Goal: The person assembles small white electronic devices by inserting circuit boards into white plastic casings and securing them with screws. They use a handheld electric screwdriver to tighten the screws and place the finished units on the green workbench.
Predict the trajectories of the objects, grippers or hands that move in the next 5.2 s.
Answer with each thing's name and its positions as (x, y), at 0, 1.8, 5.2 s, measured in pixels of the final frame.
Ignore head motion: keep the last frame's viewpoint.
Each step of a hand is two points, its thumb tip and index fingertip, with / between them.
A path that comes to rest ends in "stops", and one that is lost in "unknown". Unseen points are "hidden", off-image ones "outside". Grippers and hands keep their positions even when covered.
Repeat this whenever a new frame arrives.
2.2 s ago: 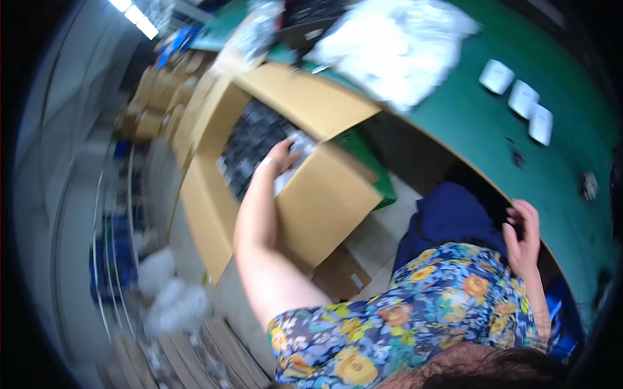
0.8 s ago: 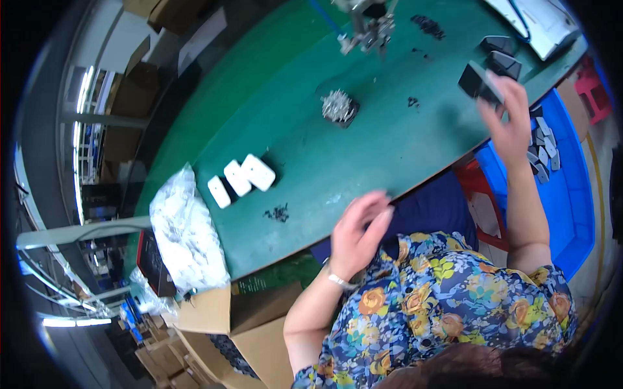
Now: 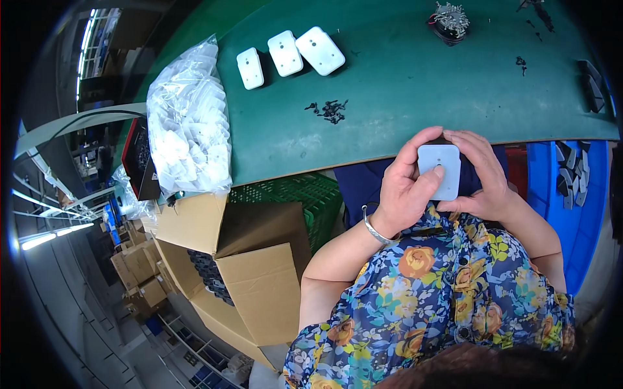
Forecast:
black device shell with green circuit board: (438, 165) (482, 142) (429, 101)
white plastic device cover: (439, 172) (483, 143) (432, 100)
left hand: (436, 170)/(433, 128) (481, 148)/(474, 110) (431, 134)/(435, 91)

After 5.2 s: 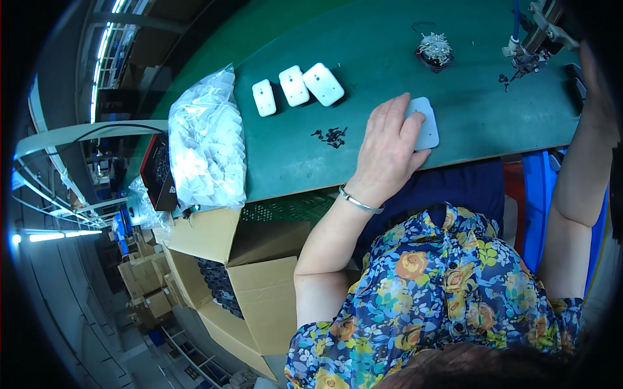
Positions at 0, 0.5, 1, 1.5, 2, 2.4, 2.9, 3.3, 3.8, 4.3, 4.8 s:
black device shell with green circuit board: (417, 124) (419, 142) (422, 161) (412, 138) (411, 130) stops
white plastic device cover: (421, 124) (439, 159) (443, 146) (463, 133) (447, 158) (441, 171) (451, 175) (447, 180) (409, 187) (402, 188) (396, 179)
small black plastic piece: hidden hidden (438, 142) (461, 127) (448, 153) (443, 167) (453, 167) (513, 83) hidden hidden hidden
left hand: (422, 153)/(421, 115) (430, 174)/(434, 124) (433, 180)/(429, 133) (423, 167)/(410, 140) (422, 180)/(401, 139) (438, 183)/(432, 150) (449, 185)/(446, 154) (439, 187)/(441, 155) (407, 192)/(404, 166) (400, 192)/(395, 166) (394, 186)/(387, 157)

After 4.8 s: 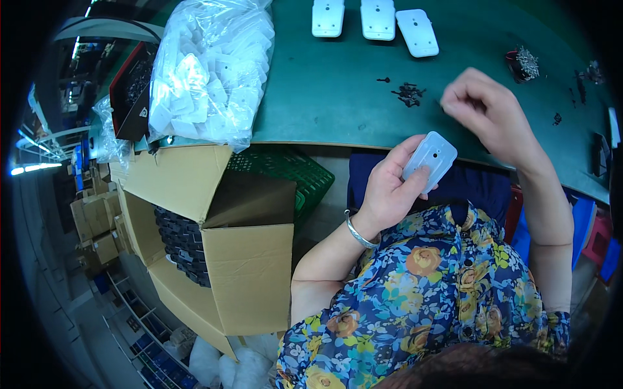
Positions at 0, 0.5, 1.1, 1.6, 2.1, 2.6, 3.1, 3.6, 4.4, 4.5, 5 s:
black device shell with green circuit board: (488, 121) (488, 121) (488, 121) (488, 121) (488, 121) (488, 121) (488, 121) (488, 121) (484, 142) (478, 136) (515, 164)
white plastic device cover: (429, 162) (458, 167) (463, 180) (469, 187) (473, 180) (482, 178) (499, 170) (506, 146) (514, 165) (514, 166) hidden
small black plastic piece: (442, 105) (461, 162) (462, 177) (470, 184) (471, 182) (477, 180) (489, 169) (503, 142) (506, 159) (506, 160) hidden
left hand: (427, 169)/(424, 137) (453, 179)/(456, 145) (456, 188)/(462, 160) (461, 195)/(467, 166) (464, 187)/(470, 161) (464, 184)/(471, 158) (475, 176)/(481, 144) (442, 151)/(442, 95) (460, 149)/(447, 100) (448, 133)/(439, 93) (488, 181)/(504, 144)
right hand: (452, 108)/(452, 104) (472, 167)/(472, 160) (477, 183)/(478, 175) (488, 191)/(486, 185) (489, 189)/(488, 178) (487, 179)/(483, 156) (508, 181)/(492, 133) (523, 127)/(494, 104) (520, 141)/(497, 122) (524, 143)/(498, 124) (519, 143)/(476, 120)

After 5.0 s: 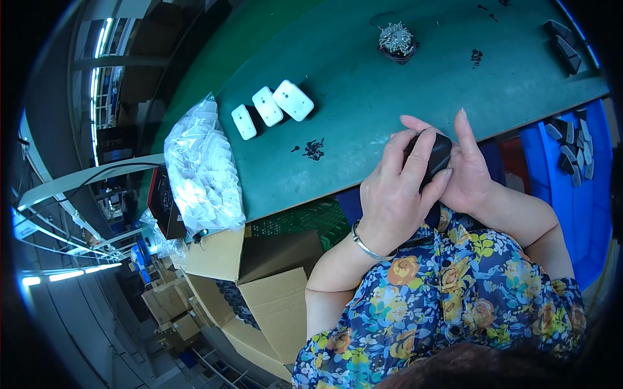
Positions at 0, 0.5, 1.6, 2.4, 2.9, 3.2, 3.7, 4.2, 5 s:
black device shell with green circuit board: (429, 156) (427, 153) (403, 154) (306, 37) (299, 38) (293, 37) (274, 61) stops
white plastic device cover: hidden hidden (408, 163) (306, 34) (296, 36) (291, 36) (271, 58) stops
black device with white cover: (567, 55) (567, 55) (567, 55) (567, 55) (567, 55) (567, 55) (560, 52) (544, 85) (438, 173)
left hand: (440, 174)/(428, 133) (440, 179)/(418, 128) (412, 167)/(395, 124) (364, 159)/(332, 125) (376, 189)/(361, 158) (379, 191)/(367, 162) (414, 196)/(418, 172) (436, 187)/(440, 161) (421, 180)/(412, 138)

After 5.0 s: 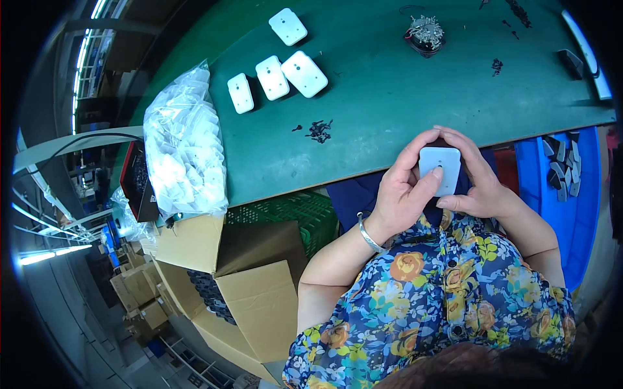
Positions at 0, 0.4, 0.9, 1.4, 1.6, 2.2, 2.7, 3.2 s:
black device with white cover: (439, 170) (440, 172) (445, 159) (451, 143) (458, 140) (461, 137) (457, 134) (458, 148)
electric screwdriver with blue hose: hidden hidden hidden (542, 64) (547, 74) (555, 74) (538, 71) (544, 86)
left hand: (437, 173)/(430, 130) (436, 174)/(431, 134) (448, 163)/(445, 127) (453, 150)/(441, 115) (462, 148)/(451, 109) (468, 144)/(451, 106) (465, 146)/(447, 102) (466, 159)/(455, 115)

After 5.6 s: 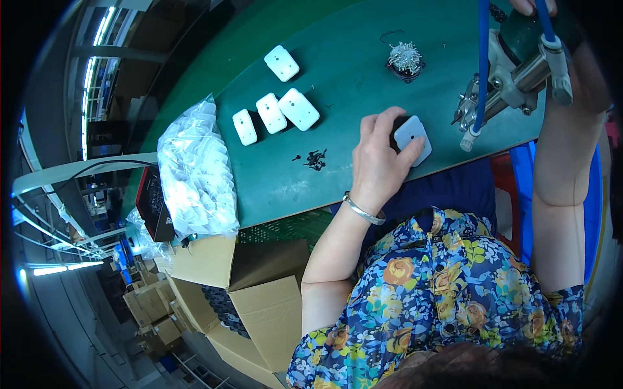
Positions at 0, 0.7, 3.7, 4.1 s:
black device with white cover: (412, 140) (423, 134) (442, 125) (423, 133)
electric screwdriver with blue hose: (511, 83) (501, 94) (522, 83) (508, 101)
left hand: (419, 143)/(396, 111) (418, 129)/(415, 111) (436, 139)/(437, 107) (418, 129)/(411, 113)

